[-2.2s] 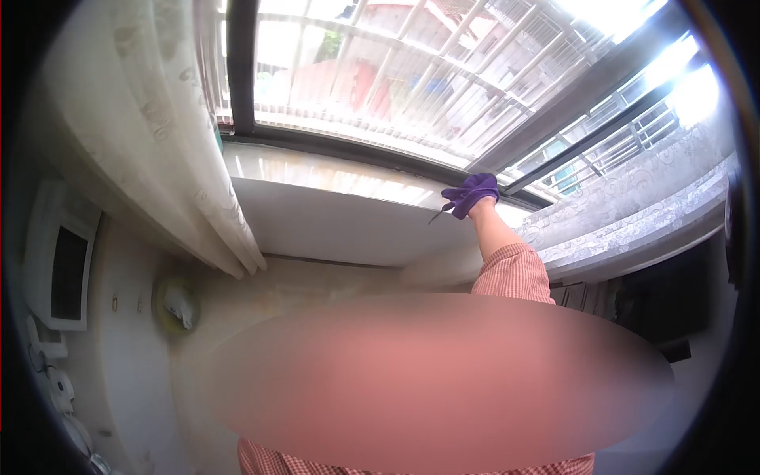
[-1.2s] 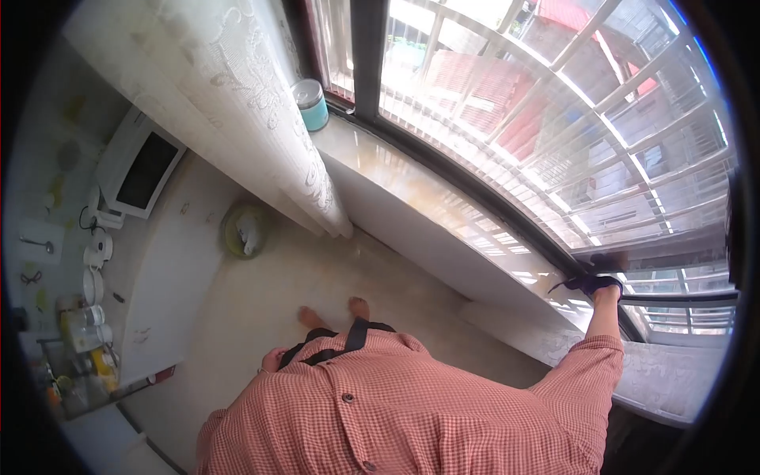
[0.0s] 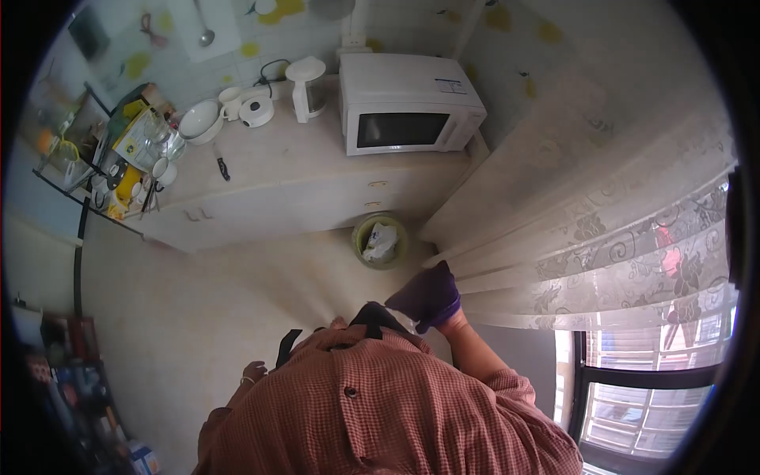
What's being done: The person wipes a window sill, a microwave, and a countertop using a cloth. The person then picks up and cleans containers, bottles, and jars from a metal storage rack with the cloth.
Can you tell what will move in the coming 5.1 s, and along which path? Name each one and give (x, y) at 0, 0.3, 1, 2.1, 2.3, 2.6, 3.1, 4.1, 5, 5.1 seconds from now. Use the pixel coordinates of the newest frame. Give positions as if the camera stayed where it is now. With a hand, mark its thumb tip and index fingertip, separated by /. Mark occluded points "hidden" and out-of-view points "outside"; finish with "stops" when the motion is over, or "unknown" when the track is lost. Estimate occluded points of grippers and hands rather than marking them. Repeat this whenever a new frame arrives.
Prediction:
purple cloth: (426, 297) (417, 171) (404, 69) (307, 160) (289, 151) (262, 165) (245, 179) (185, 168) (129, 263) (110, 286)
left hand: (266, 367)/(265, 362) (260, 366)/(259, 364) (262, 298)/(263, 298) (256, 303)/(257, 303) (262, 320)/(262, 321) (258, 321)/(258, 322) (247, 340)/(248, 341) unknown
right hand: (411, 299)/(415, 283) (410, 171)/(416, 155) (408, 68)/(415, 58) (318, 167)/(307, 154) (298, 157)/(287, 145) (273, 166)/(261, 157) (253, 180)/(241, 175) (193, 171)/(186, 164) (125, 258)/(126, 262) (105, 276)/(108, 283)

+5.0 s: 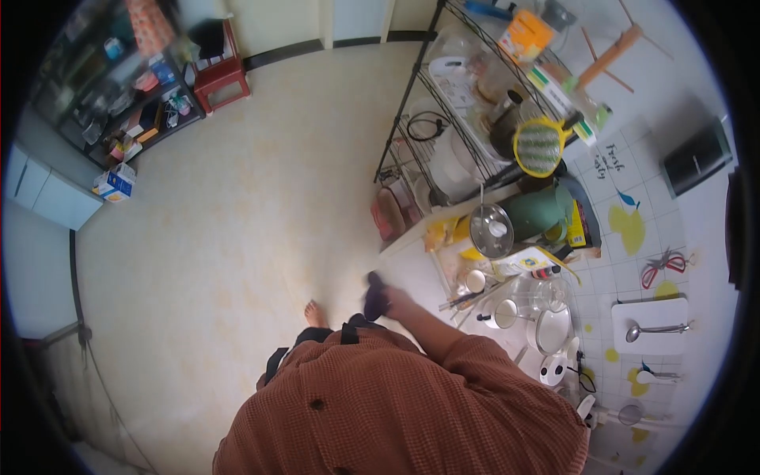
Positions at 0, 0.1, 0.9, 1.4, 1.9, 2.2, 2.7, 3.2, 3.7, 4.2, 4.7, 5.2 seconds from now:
purple cloth: (375, 297) (334, 296) (446, 111) (459, 97) (455, 97) (416, 48) (447, 8) (428, 49) (410, 79) (385, 49) (415, 63) (412, 102)
right hand: (380, 286)/(373, 280) (346, 284)/(333, 277) (433, 115)/(440, 115) (445, 95)/(450, 101) (436, 100)/(451, 91) (432, 48)/(439, 52) (446, 10)/(465, 7) (410, 51)/(414, 40) (425, 81)/(433, 82) (405, 54)/(401, 53) (412, 56)/(409, 55) (425, 99)/(419, 92)

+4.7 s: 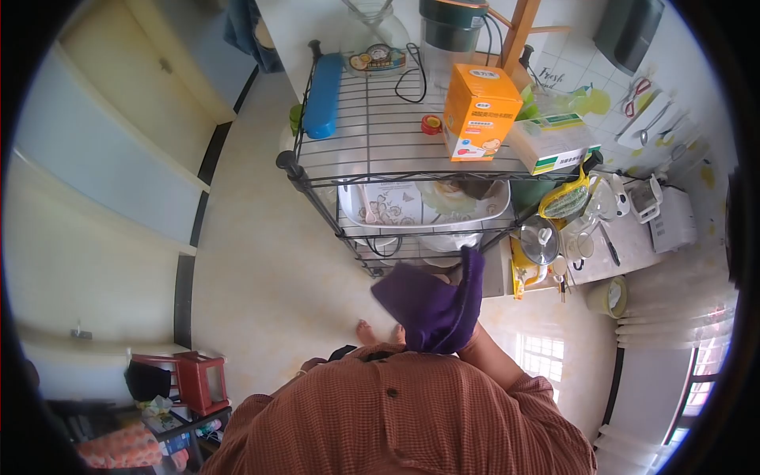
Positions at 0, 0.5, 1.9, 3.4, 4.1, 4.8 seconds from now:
purple cloth: (433, 305) (458, 312) (467, 270) (451, 259) (460, 237) (440, 264)
long blue and white case: (322, 96) (322, 96) (361, 295) (416, 313) (413, 305) (393, 312)
left hand: (332, 368)/(334, 364) (262, 182)/(264, 172) (322, 338)/(357, 306) (400, 346)/(405, 318) (410, 359)/(405, 305) (384, 359)/(387, 313)
right hand: (417, 302)/(406, 301) (460, 296)/(438, 291) (433, 286)/(438, 257) (480, 256)/(459, 246) (434, 279)/(436, 266) (427, 283)/(429, 271)

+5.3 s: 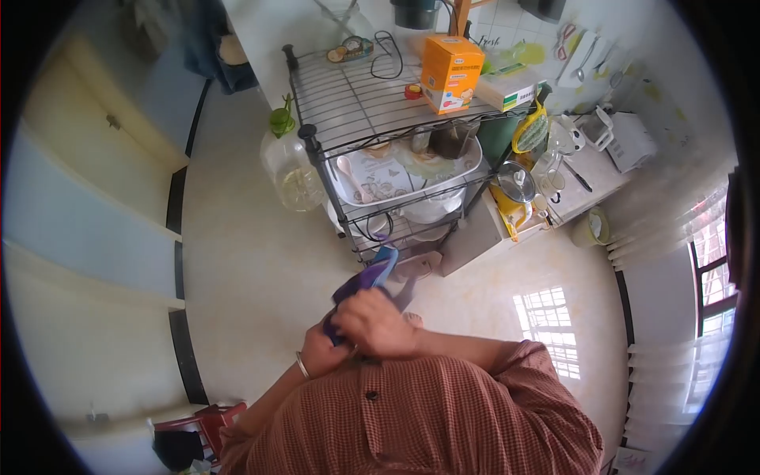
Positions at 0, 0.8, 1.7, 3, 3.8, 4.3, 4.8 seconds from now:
purple cloth: (359, 290) (341, 333) (364, 342) (399, 306) (317, 337) (354, 303) (323, 358)
long blue and white case: (375, 271) (321, 285) (321, 359) (322, 332) (324, 318) (335, 341) (347, 317)
left hand: (353, 342)/(346, 304) (321, 341)/(306, 301) (297, 376)/(314, 356) (311, 370)/(317, 333) (296, 342)/(320, 327) (305, 338)/(330, 328) (309, 331)/(334, 321)
right hand: (356, 315)/(348, 304) (350, 315)/(340, 295) (360, 343)/(352, 320) (439, 270)/(417, 261) (331, 338)/(327, 326) (358, 314)/(356, 304) (345, 346)/(341, 338)

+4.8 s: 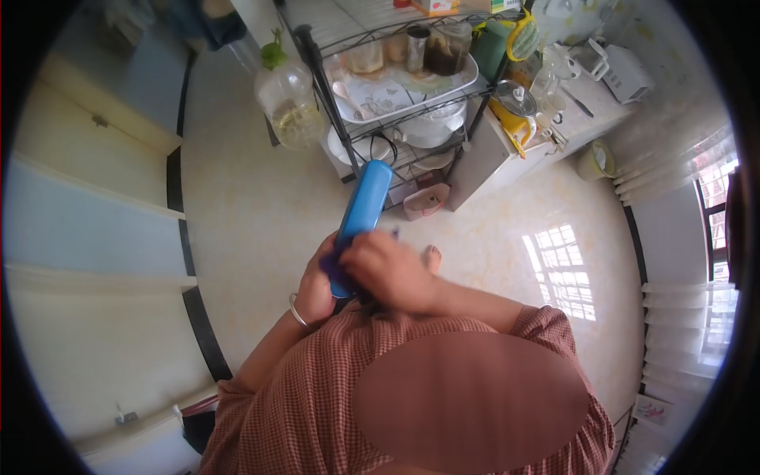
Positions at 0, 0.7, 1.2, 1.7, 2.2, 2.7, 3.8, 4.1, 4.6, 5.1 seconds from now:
purple cloth: (338, 266) (373, 269) (412, 244) (456, 186) (488, 163) (508, 170) (442, 161) (419, 167) (530, 152) (509, 160)
long blue and white case: (361, 222) (260, 155) (300, 2) (299, 8) stops
clear plastic bottle with white cap: hidden hidden hidden hidden hidden hidden (407, 186) (414, 237) (481, 232) (499, 197)
left hand: (321, 241)/(348, 230) (243, 188)/(259, 172) outside/(293, 7) (293, 6)/(277, 13) (298, 128)/(301, 130) (353, 57)/(324, 66) (372, 172)/(406, 166) (387, 202)/(419, 205) (459, 196)/(491, 214) (506, 205)/(488, 178)
right hand: (362, 250)/(357, 238) (378, 264)/(373, 255) (419, 244)/(416, 235) (464, 185)/(460, 177) (495, 165)/(492, 158) (513, 172)/(511, 164) (445, 167)/(442, 160) (428, 186)/(434, 171) (553, 149)/(531, 131) (522, 153)/(510, 149)

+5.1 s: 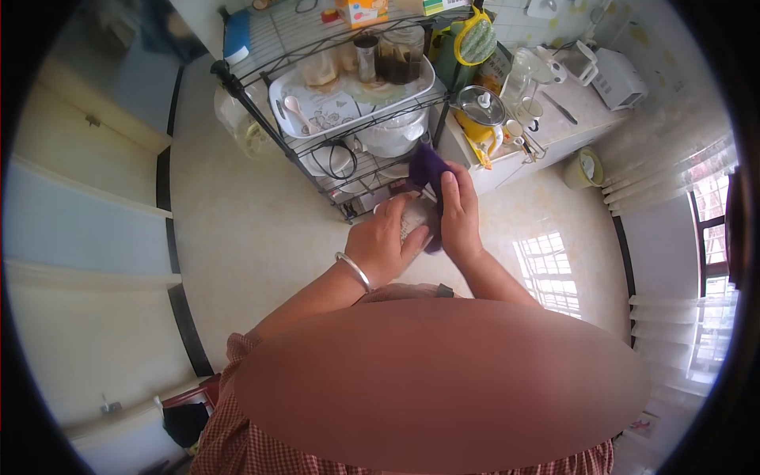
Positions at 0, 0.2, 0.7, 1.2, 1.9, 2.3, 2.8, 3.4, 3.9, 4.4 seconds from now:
purple cloth: (429, 180) (446, 169) (440, 193) (412, 236) (380, 246) (387, 219) (372, 264) (454, 200) (473, 248) (530, 249)
clear plastic bottle with white cap: (414, 221) (423, 243) (402, 243) (403, 213) (390, 219) (398, 256) (386, 226) (392, 245) (372, 227) (373, 232)
left hand: (420, 230)/(407, 200) (399, 219)/(416, 206) (361, 216)/(415, 222) (372, 203)/(417, 206) (366, 205)/(409, 214) (372, 213)/(407, 215) (355, 195)/(402, 206) (368, 195)/(417, 206) (346, 181)/(396, 192) (346, 187)/(393, 195)
right hand: (442, 172)/(432, 168) (467, 164)/(452, 158) (454, 208)/(444, 191) (409, 258)/(410, 246) (398, 266)/(393, 249) (404, 244)/(402, 231) (389, 265)/(389, 251) (467, 167)/(453, 167) (504, 214)/(479, 204) (514, 228)/(507, 207)

